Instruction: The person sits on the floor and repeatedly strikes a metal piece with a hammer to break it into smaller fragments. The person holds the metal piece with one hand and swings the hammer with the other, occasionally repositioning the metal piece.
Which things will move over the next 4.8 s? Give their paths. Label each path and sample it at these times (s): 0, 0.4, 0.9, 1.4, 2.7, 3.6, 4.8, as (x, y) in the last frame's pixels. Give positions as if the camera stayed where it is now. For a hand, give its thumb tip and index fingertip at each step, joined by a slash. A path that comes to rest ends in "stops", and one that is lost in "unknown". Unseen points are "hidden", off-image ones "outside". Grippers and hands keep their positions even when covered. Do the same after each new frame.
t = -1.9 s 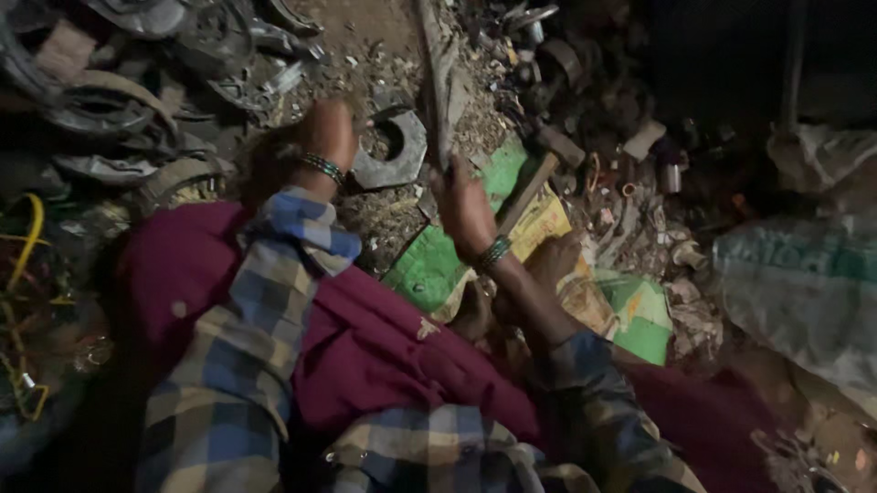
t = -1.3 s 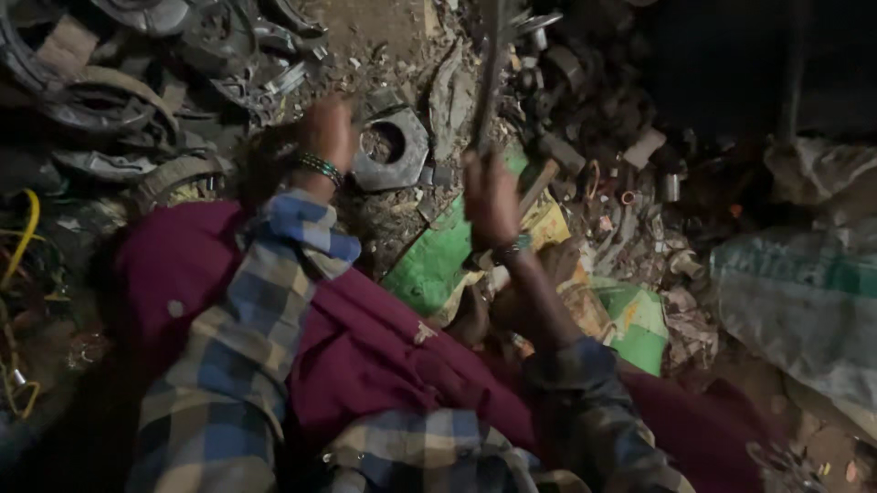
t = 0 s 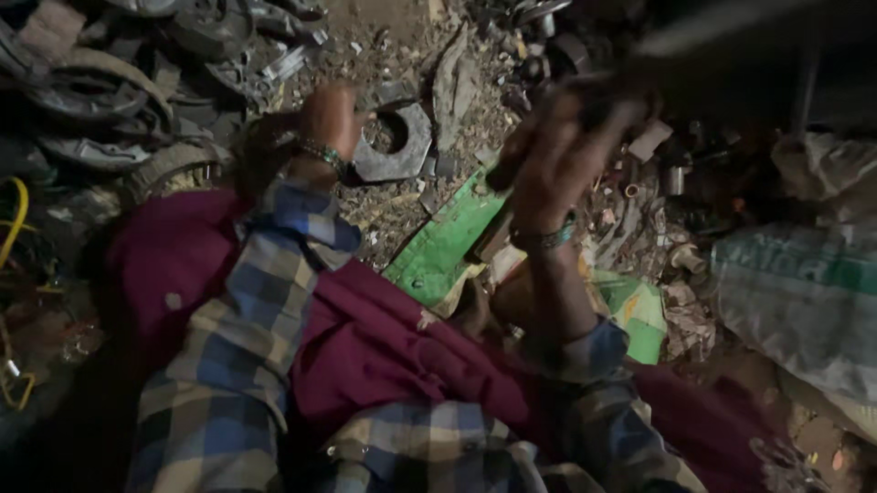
long curved machete blade: (699, 34) (466, 67) (432, 99) (427, 103) (443, 69) (595, 87) (426, 100)
left hand: (386, 105)/(371, 75) (354, 92)/(345, 103) (379, 104)/(358, 85) (377, 107)/(367, 90) (370, 113)/(358, 103) (382, 111)/(378, 81) (373, 103)/(361, 98)
right hand: (557, 132)/(566, 108) (455, 155)/(467, 158) (434, 174)/(445, 172) (439, 169)/(449, 153) (439, 169)/(450, 167) (476, 151)/(480, 149) (428, 174)/(436, 168)

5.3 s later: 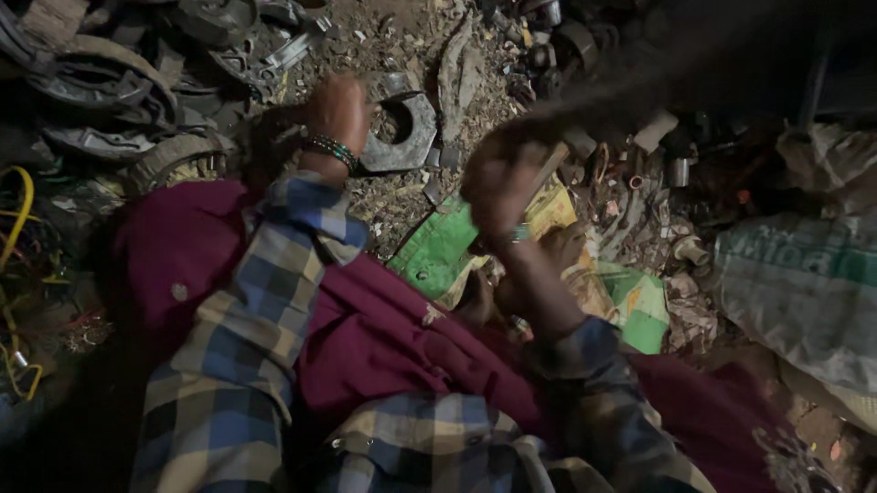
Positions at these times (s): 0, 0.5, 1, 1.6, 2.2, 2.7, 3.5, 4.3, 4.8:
long curved machete blade: (637, 79) (713, 33) (596, 29) (578, 34) (612, 31) (537, 41) (551, 75) (478, 64) (445, 97)
left hand: (383, 99)/(367, 88) (378, 101)/(364, 90) (373, 78)/(368, 83) (366, 81)/(371, 79) (362, 81)/(364, 81) (362, 78)/(365, 73) (369, 95)/(362, 80) (342, 84)/(345, 90) (338, 86)/(339, 103)
right hand: (482, 144)/(483, 138) (544, 127)/(544, 109) (536, 109)/(537, 95) (526, 123)/(527, 104) (522, 126)/(518, 126) (496, 128)/(488, 128) (451, 148)/(461, 140) (459, 148)/(466, 146) (429, 169)/(440, 156)

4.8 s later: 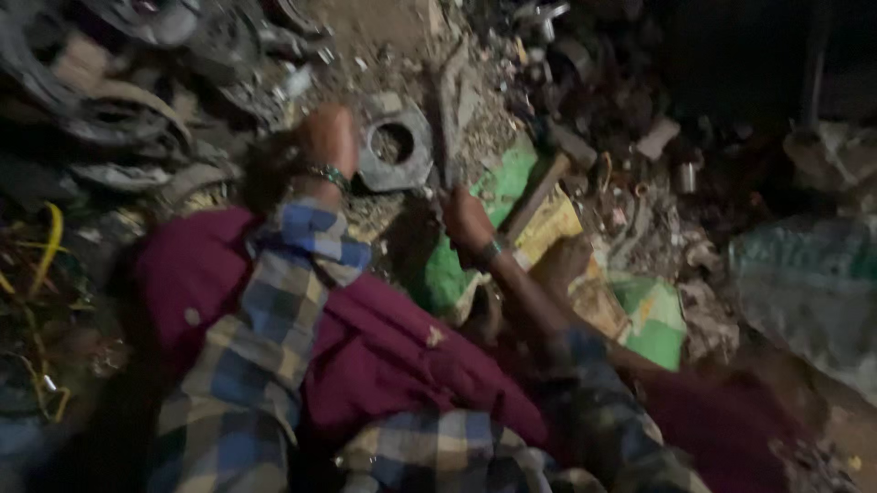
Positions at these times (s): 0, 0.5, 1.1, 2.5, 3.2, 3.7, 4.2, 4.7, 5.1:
long curved machete blade: (447, 116) (430, 112) (435, 113) (431, 109) (427, 87) (403, 91) (405, 86) (460, 91) (703, 45)
curved metal brake shoe: (378, 105) (388, 110) (376, 111) (369, 89) (359, 81) (365, 94) (368, 89) (371, 91) (376, 93)
left hand: (344, 112)/(345, 128) (358, 106)/(359, 113) (368, 126)/(356, 94) (347, 75)/(360, 74) (346, 75)/(351, 75) (352, 92)/(352, 88) (355, 91)/(355, 86) (356, 91)/(356, 92) (361, 92)/(364, 90)
right hand: (435, 186)/(445, 174) (432, 175)/(444, 170) (432, 192)/(447, 187) (428, 193)/(441, 186) (432, 189)/(442, 184) (422, 193)/(436, 174) (434, 185)/(444, 180) (447, 167)/(458, 170) (536, 151)/(546, 132)

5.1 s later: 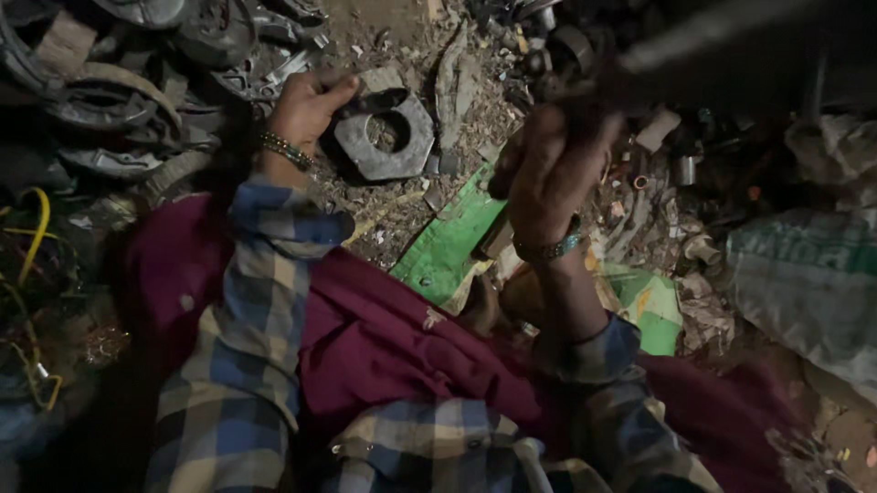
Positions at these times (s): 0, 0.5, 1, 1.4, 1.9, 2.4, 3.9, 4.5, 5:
long curved machete blade: (706, 34) (568, 37) (481, 56) (407, 79) (440, 93) (602, 85) (504, 60) (510, 56) (428, 72)
left hand: (358, 80)/(361, 78) (363, 87)/(357, 79) (355, 87)/(359, 87) (364, 90)/(359, 82) (355, 82)/(356, 78) (351, 74)/(355, 75) (342, 76)/(342, 68) (336, 66)/(340, 56) (328, 63)/(333, 59)
right hand: (534, 142)/(545, 122) (510, 134)/(517, 125) (463, 144)/(477, 129) (427, 172)/(439, 163) (445, 159)/(458, 147) (473, 160)/(480, 156) (476, 155)/(480, 150) (472, 145)/(478, 132) (432, 169)/(444, 162)

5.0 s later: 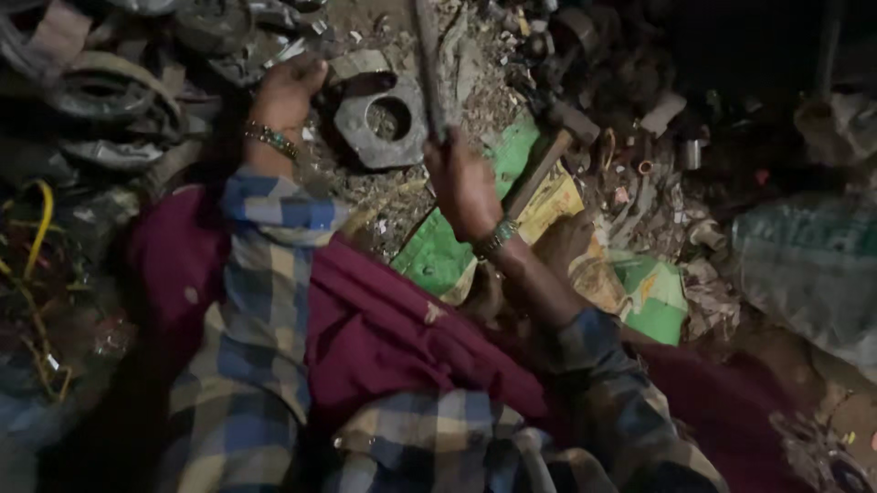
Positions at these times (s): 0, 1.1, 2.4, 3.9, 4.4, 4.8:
long curved machete blade: (428, 58) (417, 86) (449, 91) (444, 91) (445, 82) (543, 56)
curved metal brake shoe: (355, 64) (358, 75) hidden (381, 86) stops
left hand: (327, 50)/(332, 46) (334, 57)/(334, 44) (364, 149)/(421, 145) (362, 105)/(365, 73) (367, 109)/(365, 76) (368, 117)/(366, 81)
right hand: (434, 157)/(446, 149) (422, 179)/(436, 173) (442, 163)/(454, 161) (436, 166)/(448, 159) (438, 168)/(449, 162) (483, 145)/(481, 144)

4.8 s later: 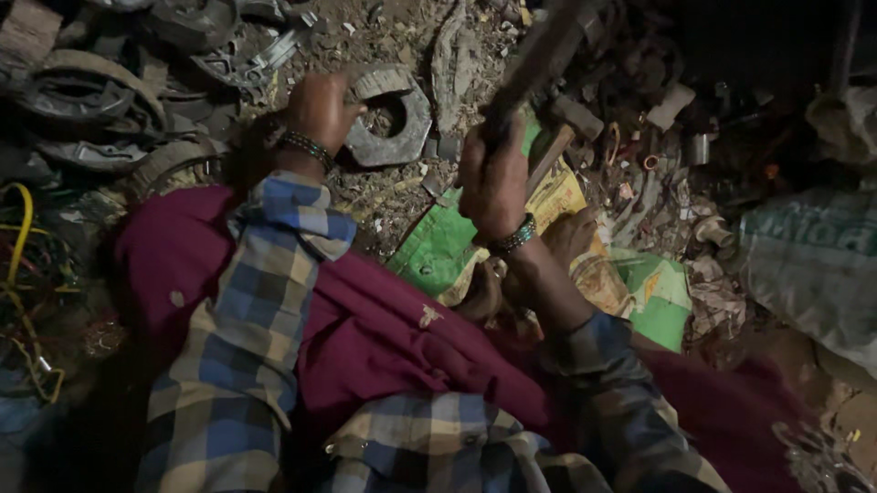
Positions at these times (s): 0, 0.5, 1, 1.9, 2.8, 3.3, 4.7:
long curved machete blade: (545, 48) (536, 40) (499, 48) (422, 92) (651, 44) (548, 37) (411, 92)
curved metal brake shoe: (377, 82) (377, 84) (376, 80) (371, 78) (373, 82) (370, 80) (357, 75)
left hand: (365, 111)/(362, 74) (359, 115)/(356, 76) (359, 101)/(359, 64) (352, 107)/(329, 96) (359, 105)/(358, 68) (353, 107)/(342, 75) (327, 89)/(325, 92)
right hand: (482, 141)/(480, 139) (479, 137)/(484, 122) (472, 142)/(482, 125) (425, 169)/(437, 163) (501, 135)/(506, 119) (492, 117)/(495, 105) (427, 166)/(438, 156)

